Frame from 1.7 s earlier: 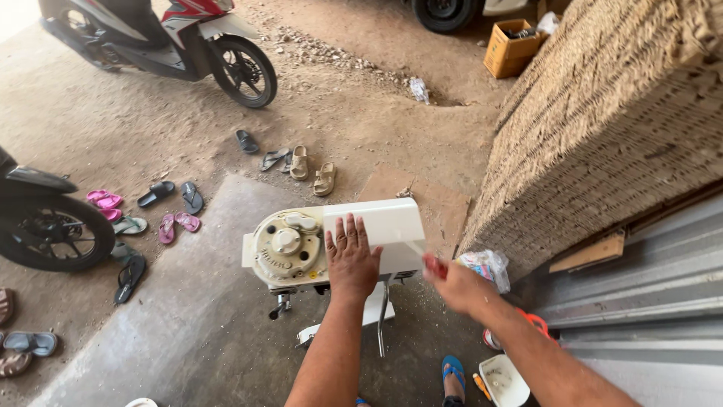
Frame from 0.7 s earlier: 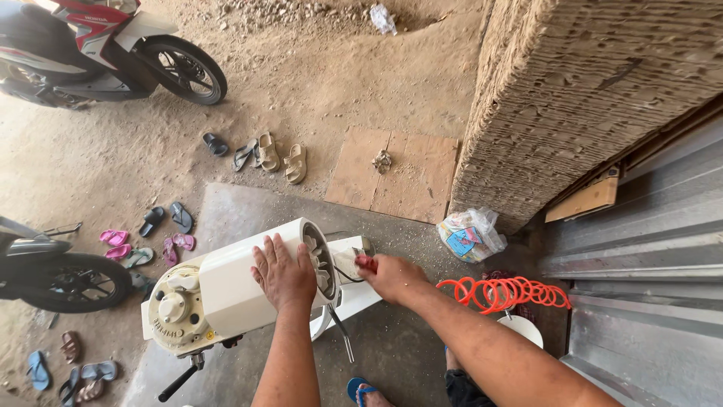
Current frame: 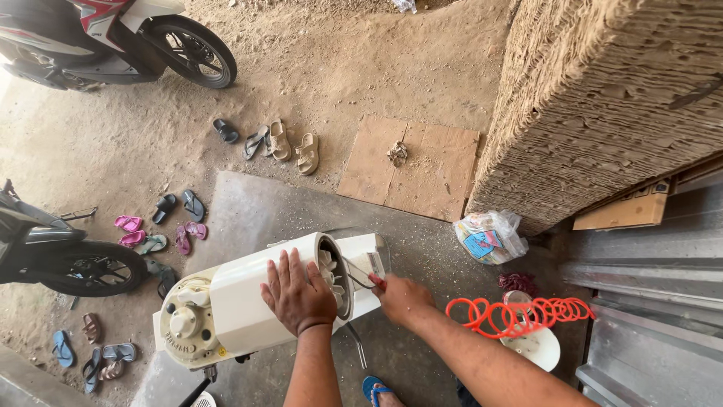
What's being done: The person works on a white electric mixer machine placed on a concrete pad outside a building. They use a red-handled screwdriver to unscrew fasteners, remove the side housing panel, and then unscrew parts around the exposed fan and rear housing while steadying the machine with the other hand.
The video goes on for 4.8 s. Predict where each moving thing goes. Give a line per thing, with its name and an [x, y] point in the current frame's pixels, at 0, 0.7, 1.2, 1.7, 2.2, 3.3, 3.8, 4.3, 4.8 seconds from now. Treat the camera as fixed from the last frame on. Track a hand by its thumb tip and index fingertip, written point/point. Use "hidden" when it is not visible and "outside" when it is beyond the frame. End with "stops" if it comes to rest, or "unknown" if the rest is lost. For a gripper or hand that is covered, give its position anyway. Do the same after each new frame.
red-handled air blow gun with long metal nozzle (screwdriver-like tool): [378, 284] [366, 271] [369, 278] [365, 289] [389, 303] [381, 309] [382, 303] [389, 301] [383, 300]
right hand: [375, 290]/[387, 288] [367, 277]/[379, 279] [379, 287]/[387, 285] [370, 294]/[383, 296] [383, 317]/[399, 324] [375, 324]/[396, 335] [381, 320]/[403, 319] [388, 318]/[412, 319] [387, 307]/[396, 301]

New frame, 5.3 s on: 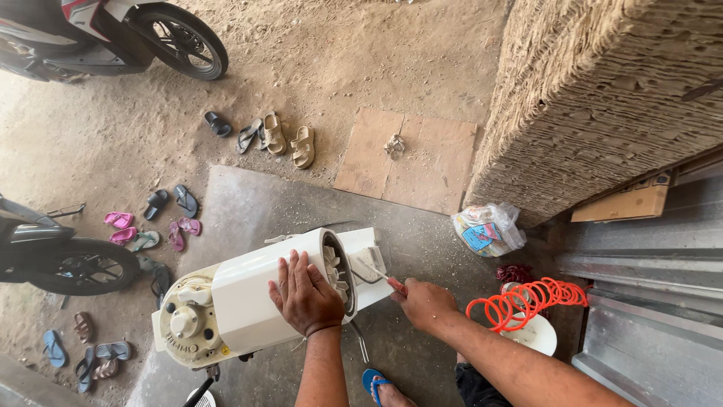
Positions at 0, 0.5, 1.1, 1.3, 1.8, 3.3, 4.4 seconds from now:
red-handled air blow gun with long metal nozzle (screwdriver-like tool): [395, 285] [417, 308] [401, 274] [395, 273] [397, 274] [386, 255] [373, 255]
left hand: [309, 267]/[305, 253] [311, 264]/[306, 251] [339, 259]/[301, 241] [381, 300]/[333, 282] [375, 302]/[323, 281] [343, 273]/[312, 244] [346, 281]/[316, 246]
right hand: [393, 294]/[410, 295] [406, 324]/[403, 319] [393, 289]/[398, 287] [389, 291]/[392, 282] [386, 290]/[388, 275] [375, 269]/[390, 263] [371, 263]/[387, 260]

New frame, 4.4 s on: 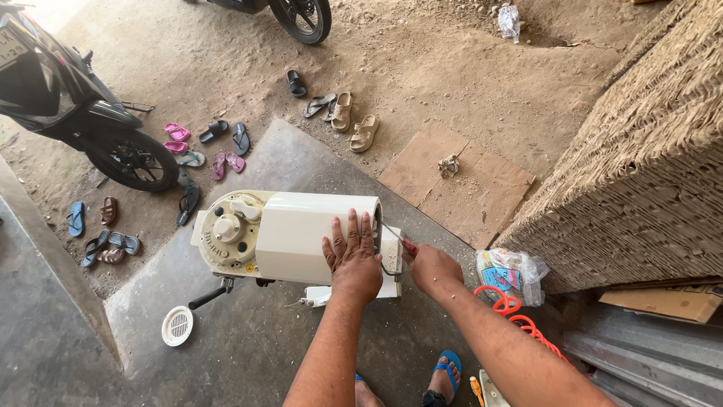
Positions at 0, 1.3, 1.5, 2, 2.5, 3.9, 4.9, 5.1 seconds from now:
red-handled air blow gun with long metal nozzle (screwdriver-like tool): [408, 246] [425, 279] [421, 278] [410, 271] [410, 274] [418, 316] [442, 339] [425, 317]
left hand: [377, 257]/[364, 213] [365, 241]/[360, 215] unknown
right hand: [403, 252]/[418, 257] [417, 287]/[423, 302] [409, 285]/[416, 290] [400, 281]/[409, 283] [399, 281]/[401, 277] [411, 326]/[424, 331] [432, 344]/[451, 357] [417, 322]/[432, 336]

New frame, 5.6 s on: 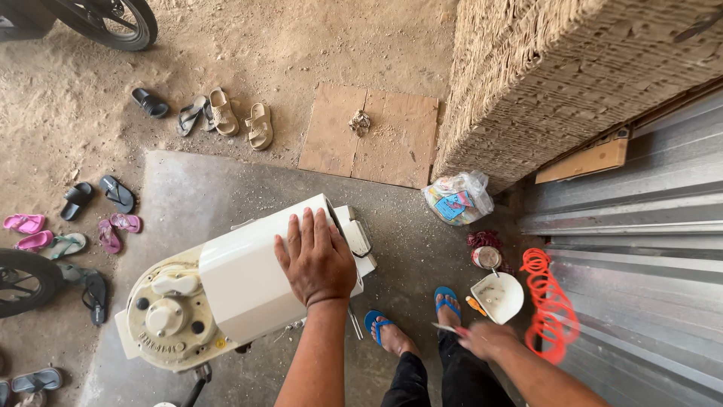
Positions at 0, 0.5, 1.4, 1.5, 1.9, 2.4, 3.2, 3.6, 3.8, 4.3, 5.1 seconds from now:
red-handled air blow gun with long metal nozzle (screwdriver-like tool): [462, 332] [468, 297] [454, 272] [462, 282] [431, 316] [393, 359] [337, 345] [349, 333] outside outside [445, 316]
left hand: [332, 228]/[319, 211] [340, 239]/[332, 223] [388, 292]/[357, 272] [391, 297]/[361, 278] [405, 373]/[369, 365] [312, 397]/[269, 402] outside outside outside outside outside
right hand: [457, 344]/[476, 345] [464, 302]/[476, 311] [450, 278]/[464, 285] [457, 288]/[474, 296] [470, 391]/[485, 386] [390, 367]/[409, 364] [330, 357]/[352, 347] [336, 336]/[367, 346] outside outside [436, 329]/[449, 330]

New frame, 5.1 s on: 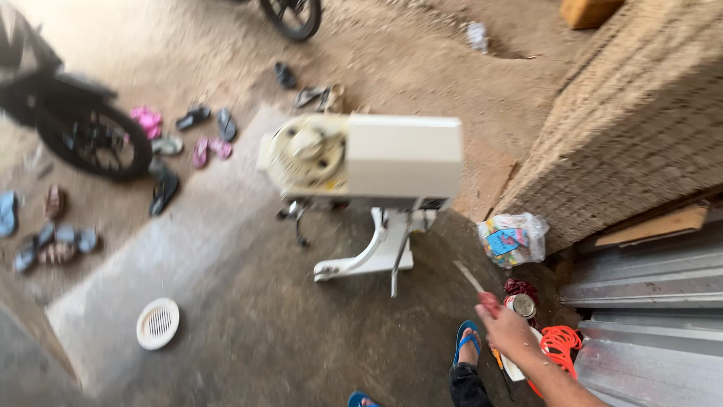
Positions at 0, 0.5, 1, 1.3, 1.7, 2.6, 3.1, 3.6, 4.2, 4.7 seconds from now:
red-handled air blow gun with long metal nozzle (screwdriver-like tool): [488, 302] [498, 252] [485, 224] [468, 224] [475, 216] [494, 198] [485, 184] [473, 186] [482, 212] [478, 218]
left hand: [320, 399]/[297, 385] [441, 187]/[428, 152] [431, 141]/[420, 132] [422, 142]/[419, 138] stops
right hand: [478, 307]/[486, 320] [492, 257]/[494, 262] [486, 228]/[490, 239] [468, 229]/[474, 240] [474, 220]/[469, 224] [487, 201]/[485, 202] [480, 190]/[489, 205] [466, 194]/[470, 207] [481, 221]/[484, 234] [476, 229]/[473, 228]

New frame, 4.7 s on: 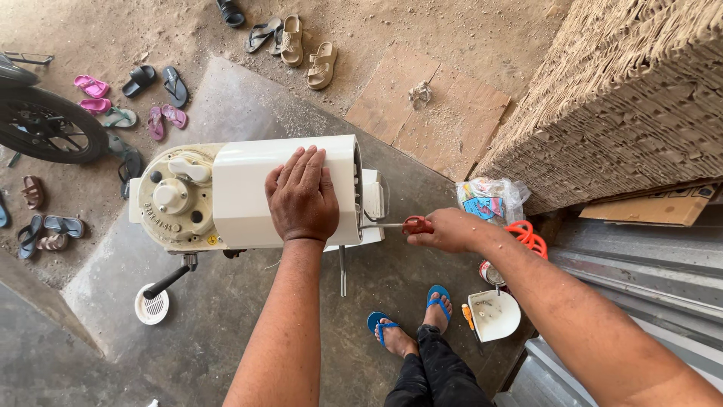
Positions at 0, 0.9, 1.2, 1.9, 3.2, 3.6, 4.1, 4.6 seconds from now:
red-handled air blow gun with long metal nozzle (screwdriver-like tool): [417, 226] [409, 219] [427, 221] [420, 217] [416, 192] [404, 187] [437, 207] [342, 277]
right hand: [409, 244]/[413, 234] [401, 233]/[426, 236] [418, 229]/[435, 232] [412, 230]/[413, 227] [405, 204]/[412, 210] [393, 198]/[408, 213] [424, 216]/[434, 230] [332, 291]/[359, 291]

